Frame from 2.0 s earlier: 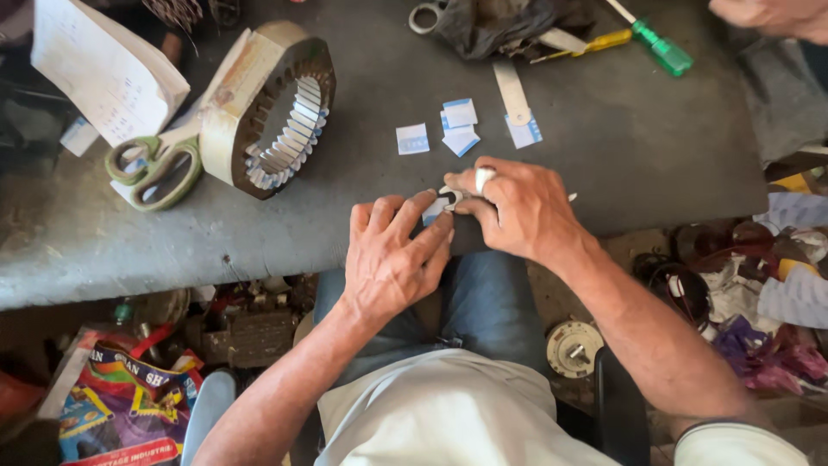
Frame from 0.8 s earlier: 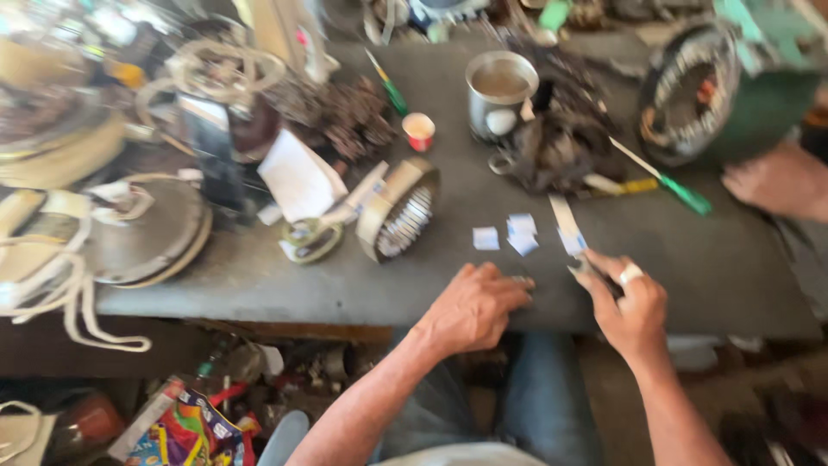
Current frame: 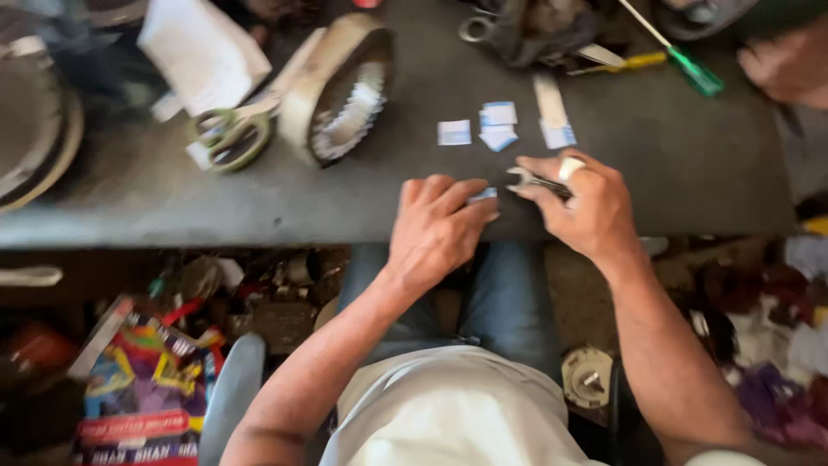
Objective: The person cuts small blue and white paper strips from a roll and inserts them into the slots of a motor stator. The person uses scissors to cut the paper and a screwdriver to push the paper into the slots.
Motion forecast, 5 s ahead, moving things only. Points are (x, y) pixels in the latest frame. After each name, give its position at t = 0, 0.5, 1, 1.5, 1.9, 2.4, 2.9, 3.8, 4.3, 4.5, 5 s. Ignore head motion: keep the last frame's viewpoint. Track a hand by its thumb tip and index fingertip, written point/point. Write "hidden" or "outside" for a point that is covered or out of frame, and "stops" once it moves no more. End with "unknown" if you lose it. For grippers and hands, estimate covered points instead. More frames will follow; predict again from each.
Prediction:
silver open-ended wrench: (550, 186) (536, 182) (541, 197) (597, 180) (603, 181) (608, 176) (536, 190) (522, 199) (542, 167) (575, 153) (572, 173)
small blue and white paper piece: (454, 132) (454, 132) (454, 132) (454, 132) (455, 133) (475, 140) (472, 194) hidden hidden hidden hidden
left hand: (484, 221)/(490, 207) (495, 226)/(493, 203) (480, 215)/(486, 201) (485, 200)/(484, 193) (447, 143)/(458, 110) (456, 149)/(465, 137) (484, 231)/(484, 200) (486, 251)/(474, 208) (483, 200)/(478, 191) (487, 189)/(475, 184) (491, 172)/(469, 174)
right hand: (522, 190)/(521, 164) (504, 190)/(496, 169) (511, 204)/(503, 183) (570, 163)/(580, 138) (583, 165)/(598, 139) (586, 162)/(600, 134) (506, 189)/(503, 162) (500, 198)/(488, 178) (519, 165)/(523, 142) (557, 148)/(563, 129) (556, 161)/(566, 135)

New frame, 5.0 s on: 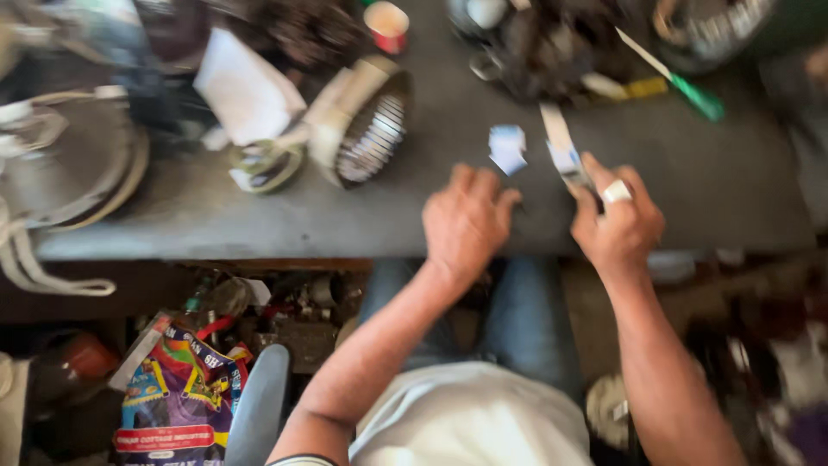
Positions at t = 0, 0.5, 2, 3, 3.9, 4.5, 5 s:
silver open-ended wrench: (595, 197) (597, 195) (548, 211) (543, 173) (546, 155) stops
small blue and white paper piece: hidden (479, 221) (497, 223) (494, 224) (495, 239) (497, 247) (489, 246)
left hand: (515, 197)/(493, 199) (463, 222)/(493, 214) (526, 269)/(506, 222) (509, 247)/(480, 209) (479, 238)/(480, 229) (479, 242)/(480, 242) (472, 235)/(475, 238)
right hand: (579, 186)/(587, 161) (577, 184)/(590, 158) (517, 210)/(505, 190) (517, 174)/(509, 150) (513, 232)/(510, 230) (508, 240)/(507, 236) (493, 258)/(488, 227)

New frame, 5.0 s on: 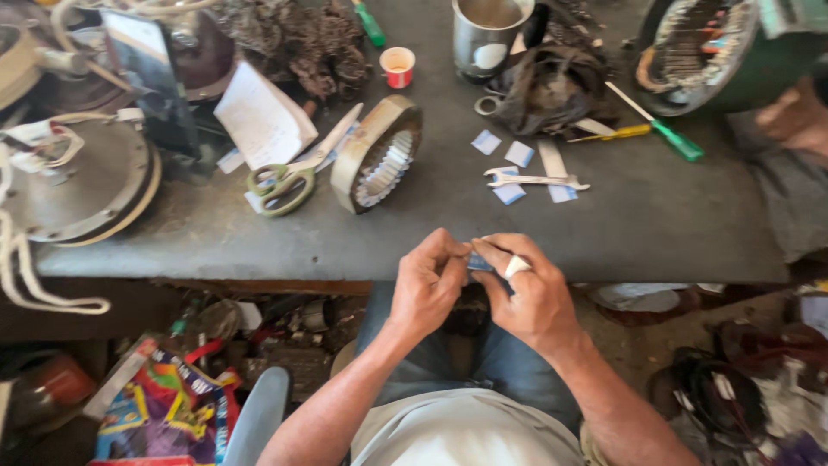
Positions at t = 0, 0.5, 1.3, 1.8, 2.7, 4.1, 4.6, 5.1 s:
ring-shaped metal motor stator: (378, 154) (378, 154) (378, 191) (390, 179) (397, 186) (410, 191) (426, 234) (431, 232)
small blue and white paper piece: (479, 261) (473, 241) (409, 204) (403, 208) (409, 215) hidden hidden hidden
left hand: (461, 253)/(464, 255) (345, 174)/(319, 154) (341, 164)/(343, 177) (368, 163)/(361, 167) (377, 153)/(364, 154) (383, 160)/(385, 172) (419, 259)/(403, 233) (439, 260)/(386, 236)
right hand: (482, 273)/(478, 243) (475, 251)/(477, 229) (411, 208)/(417, 200) (414, 215)/(411, 206) (417, 222)/(424, 213) (423, 218)/(444, 141) (434, 228)/(455, 182) (434, 225)/(462, 184)

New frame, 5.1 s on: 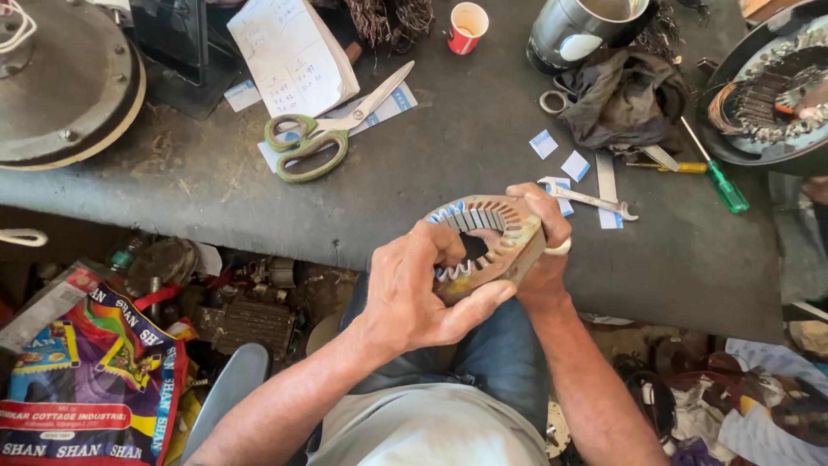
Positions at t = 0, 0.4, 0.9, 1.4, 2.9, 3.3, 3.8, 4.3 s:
ring-shaped metal motor stator: (484, 246) (518, 193) (526, 186) (533, 183) (612, 202) stops
small blue and white paper piece: (543, 144) (543, 144) (543, 144) (597, 198) (521, 294) (515, 289) (523, 298) (533, 252)
left hand: (507, 292)/(451, 249) (545, 189)/(487, 134) (540, 122)/(514, 116) (541, 107)/(529, 99) (507, 290)/(506, 286) (496, 281)/(497, 283) (504, 285)/(500, 290) (612, 116)/(570, 72)
right hand: (474, 230)/(533, 202) (512, 196)/(538, 155) (538, 150)/(547, 136) (579, 192)/(592, 188) (532, 292)/(538, 297) (527, 308)/(546, 272) (524, 312)/(537, 283) (531, 267)/(540, 246)

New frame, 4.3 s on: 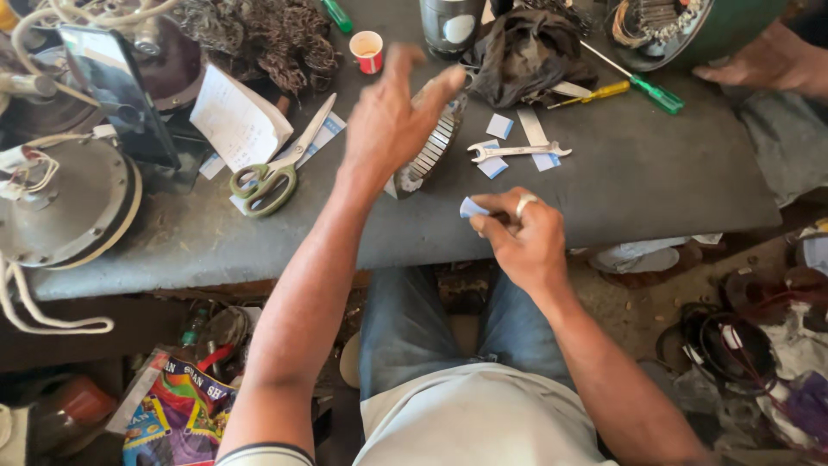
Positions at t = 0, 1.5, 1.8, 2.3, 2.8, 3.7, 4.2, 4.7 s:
ring-shaped metal motor stator: (427, 145) (365, 174) (371, 172) (373, 175) (376, 176) (417, 211) (433, 188) (412, 175)
small blue and white paper piece: (472, 207) (412, 198) (406, 194) (409, 195) (407, 197) hidden hidden hidden
left hand: (463, 66)/(419, 48) (361, 198)/(349, 170) (365, 199)/(356, 169) (367, 202)/(358, 171) (366, 202)/(359, 172) (413, 265)/(390, 218) (413, 202)/(375, 149) (376, 161)/(378, 132)
right hand: (477, 221)/(477, 200) (410, 208)/(417, 194) (410, 201)/(414, 196) (416, 197)/(421, 192) (414, 197)/(418, 190) (427, 210)/(440, 153) (432, 214)/(444, 154) (425, 213)/(458, 131)

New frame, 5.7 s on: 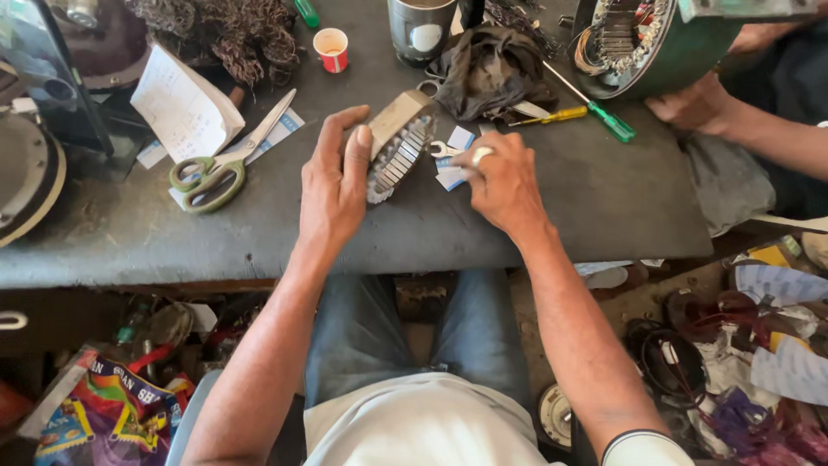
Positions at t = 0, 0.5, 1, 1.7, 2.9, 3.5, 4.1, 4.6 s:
ring-shaped metal motor stator: (399, 146) (392, 151) (392, 151) (392, 151) (392, 151) (392, 151) (359, 201) (360, 215)
silver open-ended wrench: (463, 154) (475, 140) stops
small blue and white paper piece: (450, 179) (447, 172) (442, 189) (469, 244) (459, 268) (450, 276) (421, 219) (390, 219)
left hand: (360, 133)/(358, 116) (342, 159)/(314, 129) (342, 225)/(313, 198) (455, 251)/(458, 247) (440, 270)/(442, 270) (415, 267)/(423, 261) (333, 208)/(323, 191) (327, 243)/(310, 217)
right hand: (468, 176)/(451, 162) (462, 177)/(435, 161) (452, 200)/(436, 187) (481, 254)/(482, 228) (465, 278)/(470, 250) (455, 286)/(455, 262) (422, 228)/(424, 209) (394, 225)/(397, 214)

